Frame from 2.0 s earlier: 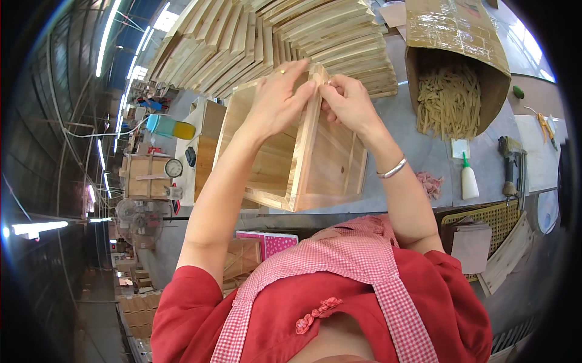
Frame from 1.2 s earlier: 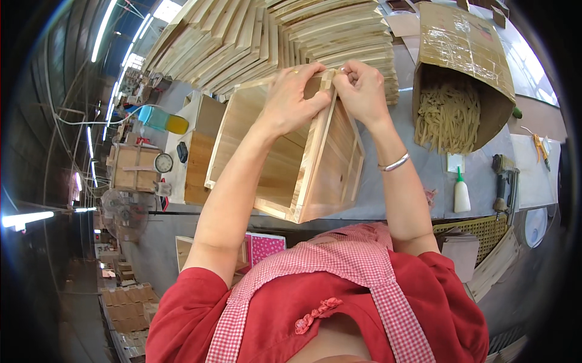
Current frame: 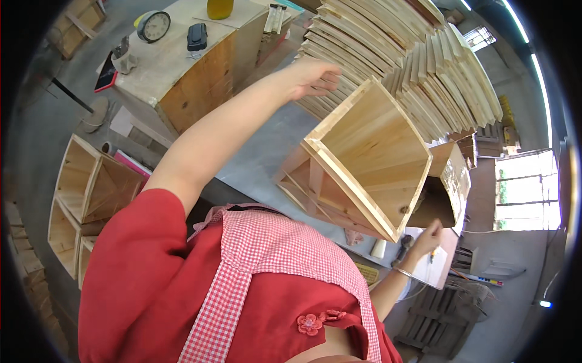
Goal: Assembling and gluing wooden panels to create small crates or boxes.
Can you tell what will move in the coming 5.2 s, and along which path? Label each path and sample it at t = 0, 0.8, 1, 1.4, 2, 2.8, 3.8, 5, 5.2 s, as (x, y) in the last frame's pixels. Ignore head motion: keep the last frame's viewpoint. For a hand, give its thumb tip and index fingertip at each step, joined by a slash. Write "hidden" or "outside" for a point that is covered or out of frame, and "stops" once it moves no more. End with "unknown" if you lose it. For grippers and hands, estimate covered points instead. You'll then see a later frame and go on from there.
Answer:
open wooden box: (359, 163) (325, 150) (324, 150) (331, 146) (326, 140) (328, 146) (330, 152) (315, 153) (311, 148)
left hand: (340, 67)/(339, 75) (381, 83)/(381, 90) (368, 83)/(371, 91) (382, 84)/(388, 97) (370, 90)/(367, 98) (381, 81)/(377, 81) (378, 79)/(374, 78) (311, 85)/(324, 87) (353, 100)/(352, 98)
right hand: (432, 220)/(430, 221) (367, 105)/(380, 91) (359, 100)/(383, 90) (355, 105)/(381, 92) (358, 98)/(383, 84) (364, 102)/(382, 87) (363, 98)/(383, 86) (358, 109)/(366, 92) (329, 165)/(329, 140)

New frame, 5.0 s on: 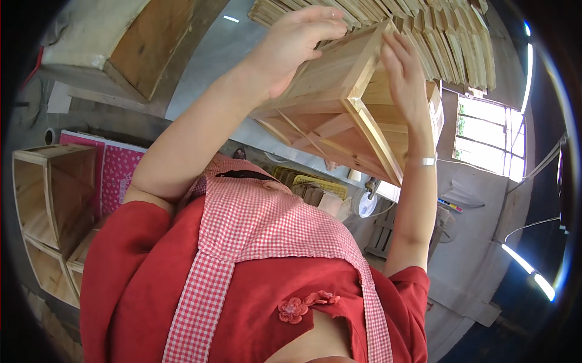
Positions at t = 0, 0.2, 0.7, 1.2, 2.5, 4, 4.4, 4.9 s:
open wooden box: (346, 109) (351, 108) (343, 110) (372, 109) (354, 112) (97, 198) (99, 200) (97, 177)
open wooden box: (80, 259) (80, 259) (80, 259) (80, 259) (80, 259) (112, 278) (113, 274) (106, 264)
left hand: (346, 26)/(347, 25) (382, 49)/(367, 38) (389, 61)/(371, 32) (358, 36)/(350, 37) (349, 63)/(312, 51) (130, 299)/(135, 297) (131, 278)/(132, 271) (127, 263)/(126, 258)
right hand: (382, 57)/(386, 37) (358, 122)/(360, 94) (362, 118)/(356, 95) (425, 129)/(432, 114) (407, 126)/(394, 109) (109, 163)/(105, 157) (109, 163)/(106, 157) (108, 149)/(104, 142)

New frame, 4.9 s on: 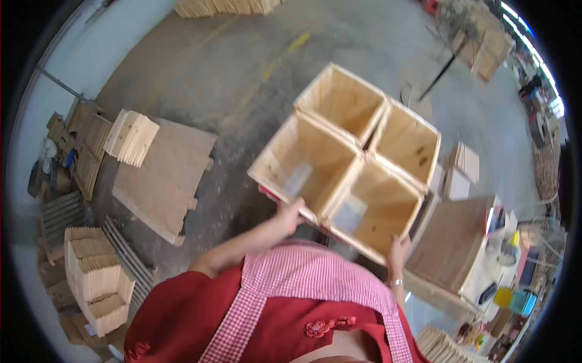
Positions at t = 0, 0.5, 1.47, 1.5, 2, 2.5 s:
open wooden box: (375, 209) (383, 215) (353, 214) (352, 213) (320, 128) (303, 66)
open wooden box: (303, 166) (306, 166) (262, 154) (257, 149) (202, 97) (178, 77)
open wooden box: (342, 104) (342, 104) (270, 80) (260, 79) (171, 67) (137, 80)
open wooden box: (406, 145) (406, 145) (395, 162) (392, 162) (368, 93) (344, 46)
left hand: (302, 200)/(300, 195) (309, 184)/(317, 167) (275, 121)/(280, 117) (265, 117)/(270, 113) (188, 78)/(189, 77) (155, 81)/(152, 84)
right hand: (393, 234)/(396, 230) (402, 224)/(424, 212) (383, 206)/(392, 205) (381, 205)/(391, 205) (350, 119)/(362, 116) (323, 59)/(333, 61)

